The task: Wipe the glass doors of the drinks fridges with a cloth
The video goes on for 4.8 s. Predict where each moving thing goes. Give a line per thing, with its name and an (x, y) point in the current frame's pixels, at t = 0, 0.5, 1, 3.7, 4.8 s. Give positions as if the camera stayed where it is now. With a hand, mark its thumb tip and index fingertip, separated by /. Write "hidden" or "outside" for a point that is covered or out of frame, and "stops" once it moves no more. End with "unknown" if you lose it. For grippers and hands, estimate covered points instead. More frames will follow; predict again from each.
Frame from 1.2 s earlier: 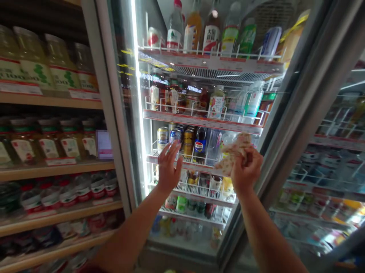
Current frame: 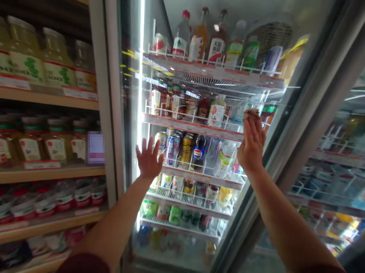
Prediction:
beige patterned cloth: (252, 118) (239, 104) (219, 112) (200, 104) (218, 146)
left hand: (162, 154)/(158, 140) (162, 156)/(159, 142) (163, 157)/(160, 144) (164, 158)/(160, 144) (153, 164)/(152, 152)
right hand: (241, 145)/(240, 127) (231, 130)/(227, 111) (218, 128)/(213, 111) (198, 122)/(194, 113) (217, 165)/(208, 153)

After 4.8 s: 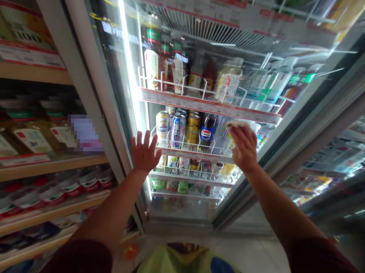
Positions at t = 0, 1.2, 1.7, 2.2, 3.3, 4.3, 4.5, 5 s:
beige patterned cloth: (238, 129) (192, 147) (213, 133) (239, 126) (220, 140) (194, 127) (243, 65) (250, 77)
left hand: (161, 150)/(156, 136) (160, 150)/(157, 136) (160, 150)/(156, 136) (158, 148)/(155, 137) (157, 148)/(155, 137) (157, 148)/(155, 137) (156, 148)/(154, 136) (173, 86)/(173, 52)
right hand: (234, 148)/(228, 137) (201, 154)/(189, 147) (220, 148)/(211, 140) (235, 146)/(235, 134) (234, 149)/(227, 140) (212, 133)/(195, 126) (238, 106)/(230, 85) (244, 112)/(239, 91)

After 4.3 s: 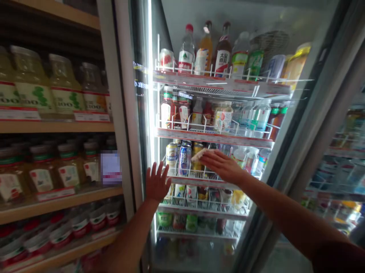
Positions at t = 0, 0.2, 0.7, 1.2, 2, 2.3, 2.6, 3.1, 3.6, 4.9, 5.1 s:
beige patterned cloth: (200, 155) (229, 112) (236, 119) (208, 136) (199, 116) (199, 121) (199, 129) (206, 128) (197, 119) (207, 125) (199, 116)
left hand: (169, 176)/(168, 166) (169, 176)/(168, 165) (184, 127)/(183, 109) (184, 129)/(184, 111) (184, 129)/(183, 112) (204, 140)/(205, 121) (201, 134)/(205, 124) (202, 138)/(216, 123) (199, 128)/(208, 112) (202, 135)/(216, 125) (200, 129)/(211, 115)
right hand: (215, 160)/(201, 155) (233, 138)/(223, 125) (238, 141)/(230, 129) (229, 138)/(215, 132) (216, 124)/(203, 111) (211, 138)/(211, 117) (233, 149)/(237, 133) (233, 149)/(244, 134) (234, 149)/(244, 133) (237, 148)/(244, 134) (237, 148)/(245, 134)

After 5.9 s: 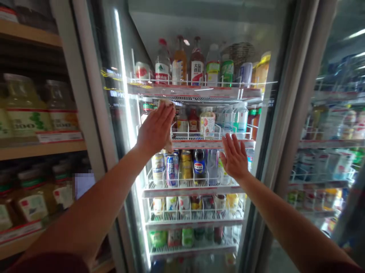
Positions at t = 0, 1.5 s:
beige patterned cloth: (167, 120) (175, 158)
left hand: (173, 134)/(180, 119) (174, 163)/(185, 151)

